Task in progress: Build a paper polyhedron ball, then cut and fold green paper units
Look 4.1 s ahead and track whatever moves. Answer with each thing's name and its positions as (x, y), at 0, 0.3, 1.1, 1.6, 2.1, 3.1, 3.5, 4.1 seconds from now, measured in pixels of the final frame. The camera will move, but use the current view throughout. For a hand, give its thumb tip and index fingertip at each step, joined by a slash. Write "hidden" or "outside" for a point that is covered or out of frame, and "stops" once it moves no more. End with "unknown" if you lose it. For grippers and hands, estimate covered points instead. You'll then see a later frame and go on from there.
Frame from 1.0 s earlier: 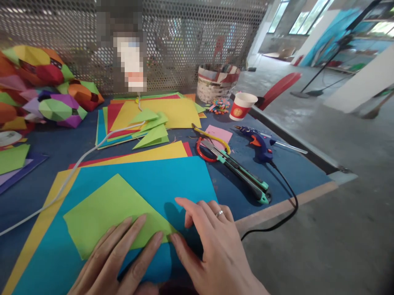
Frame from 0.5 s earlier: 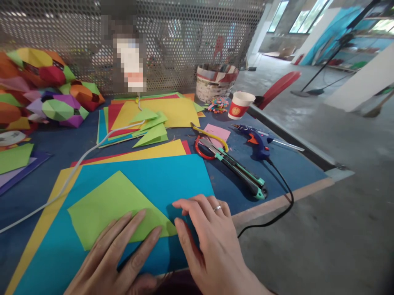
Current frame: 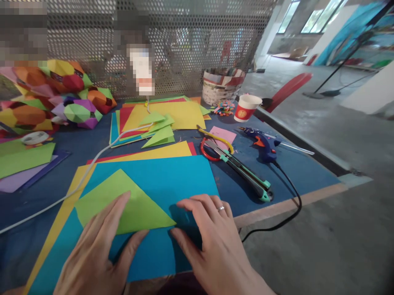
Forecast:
right hand: (175, 226)/(176, 213) (167, 226)/(170, 212) (173, 217)/(180, 224) (176, 213)/(182, 225) (176, 215)/(183, 224) (177, 215)/(180, 218) stops

